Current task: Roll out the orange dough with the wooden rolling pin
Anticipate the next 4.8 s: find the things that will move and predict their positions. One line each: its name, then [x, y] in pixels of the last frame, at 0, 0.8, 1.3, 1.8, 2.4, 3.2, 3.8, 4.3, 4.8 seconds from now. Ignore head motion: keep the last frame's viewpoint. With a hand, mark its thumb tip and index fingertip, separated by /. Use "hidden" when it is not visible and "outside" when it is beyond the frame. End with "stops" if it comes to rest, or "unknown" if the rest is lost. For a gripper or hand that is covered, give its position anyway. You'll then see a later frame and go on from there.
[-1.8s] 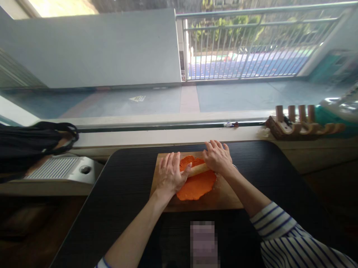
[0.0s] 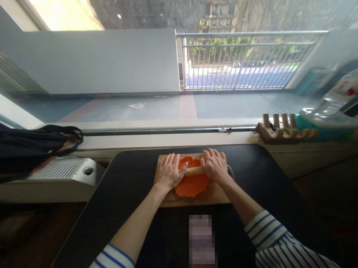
wooden rolling pin: [194, 171] [194, 181] [194, 177] [192, 170] [190, 167] [188, 164] [187, 160] [189, 168] [190, 180]
left hand: [186, 165]/[179, 155] [185, 187]/[183, 176] [189, 182]/[182, 169] [184, 167]/[178, 158] [181, 158]/[175, 153] [179, 151]/[175, 147] [179, 144]/[174, 141] [179, 158]/[177, 154] [177, 188]/[177, 179]
right hand: [204, 157]/[204, 152] [212, 176]/[210, 167] [207, 165]/[205, 159] [202, 154]/[200, 149] [199, 150]/[198, 148] [199, 147]/[198, 144] [199, 144]/[198, 144] [199, 154]/[199, 154] [206, 181]/[202, 171]

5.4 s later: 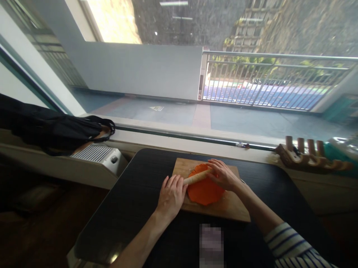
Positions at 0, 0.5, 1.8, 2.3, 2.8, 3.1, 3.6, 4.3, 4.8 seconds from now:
wooden rolling pin: [197, 177] [187, 167] [205, 150] [196, 157] [195, 158] [196, 161] [203, 166] [207, 165] [208, 172]
left hand: [186, 184]/[186, 181] [178, 173]/[177, 173] [196, 166]/[195, 165] [197, 167]/[197, 169] [204, 174]/[203, 165] [204, 175]/[203, 166] [206, 202]/[206, 171] [198, 184]/[197, 178] [200, 167]/[196, 157]
right hand: [208, 175]/[205, 165] [198, 161]/[196, 156] [215, 165]/[217, 166] [212, 169]/[211, 168] [212, 169]/[211, 169] [214, 171]/[210, 169] [217, 177]/[214, 170] [222, 177]/[217, 167] [217, 174]/[216, 163]

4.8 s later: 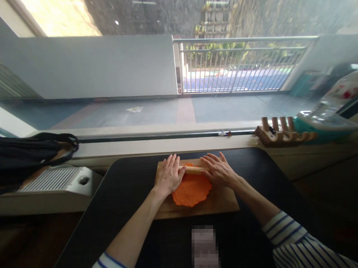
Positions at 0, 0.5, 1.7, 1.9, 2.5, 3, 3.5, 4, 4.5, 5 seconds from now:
wooden rolling pin: [194, 170] [196, 164] [195, 170] [194, 172] [195, 166] [194, 172] [198, 177] [198, 178] [195, 181] [196, 177]
left hand: [185, 168]/[179, 158] [186, 155]/[182, 149] [184, 166]/[180, 158] [184, 170]/[179, 160] [185, 158]/[182, 153] [186, 174]/[180, 166] [184, 181]/[180, 169] [180, 183]/[179, 171] [181, 180]/[180, 173] [186, 170]/[180, 162]
right hand: [202, 171]/[201, 159] [203, 158]/[201, 153] [203, 169]/[203, 158] [203, 175]/[202, 161] [203, 162]/[202, 154] [204, 174]/[203, 164] [208, 220]/[207, 188] [213, 217]/[210, 195] [210, 174]/[209, 165] [207, 167]/[205, 162]

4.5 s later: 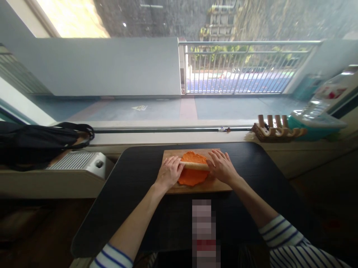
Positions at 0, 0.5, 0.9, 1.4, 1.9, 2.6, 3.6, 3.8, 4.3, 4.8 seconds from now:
left hand: [183, 164]/[182, 160] [187, 157]/[182, 151] [188, 153]/[183, 149] [187, 159]/[181, 153] [186, 163]/[181, 156] [187, 155]/[182, 151] [187, 159]/[181, 153] [186, 162]/[181, 155] [185, 169]/[183, 163] [184, 172]/[182, 167]
right hand: [208, 160]/[208, 153] [206, 155]/[204, 152] [208, 152]/[206, 150] [208, 157]/[205, 152] [206, 159]/[205, 153] [204, 153]/[203, 150] [205, 156]/[204, 151] [204, 159]/[203, 154] [204, 161]/[203, 156] [201, 160]/[201, 154]

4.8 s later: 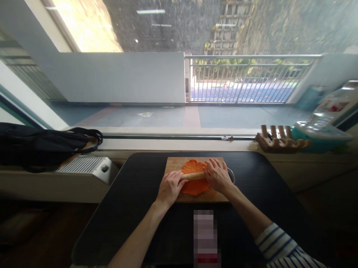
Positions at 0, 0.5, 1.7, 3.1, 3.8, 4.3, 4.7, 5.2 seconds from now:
wooden rolling pin: [194, 176] [194, 174] [191, 166] [190, 161] [191, 168] [185, 156] [186, 160] [187, 160]
left hand: [187, 180]/[185, 174] [187, 177]/[185, 170] [185, 161]/[182, 156] [183, 151]/[182, 152] [186, 173]/[184, 166] [180, 161]/[179, 162] stops
right hand: [204, 168]/[205, 162] [202, 167]/[202, 162] [198, 154]/[197, 150] [198, 148]/[198, 149] [199, 161]/[198, 156] [194, 155]/[191, 152] [195, 158]/[192, 155] [198, 159]/[193, 156]

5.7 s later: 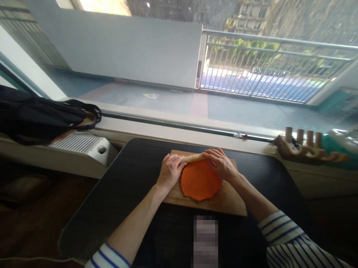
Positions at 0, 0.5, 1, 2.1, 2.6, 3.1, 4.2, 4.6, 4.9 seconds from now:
wooden rolling pin: [194, 158] [194, 159] [197, 157] [201, 155] [194, 155] [194, 155] [195, 159] [196, 162] [197, 165]
left hand: [186, 163]/[186, 159] [185, 162]/[187, 160] [182, 162]/[180, 152] [190, 156]/[188, 147] [186, 159]/[189, 156] [187, 160]/[189, 156] [188, 159]/[187, 152] [190, 163]/[189, 156] [192, 169]/[190, 160]
right hand: [208, 160]/[201, 156] [206, 156]/[202, 154] [214, 164]/[211, 160] [213, 158]/[209, 155] [205, 155]/[200, 153] [198, 140]/[199, 144] [203, 152]/[198, 146] [205, 157]/[200, 148] [206, 162]/[203, 152]

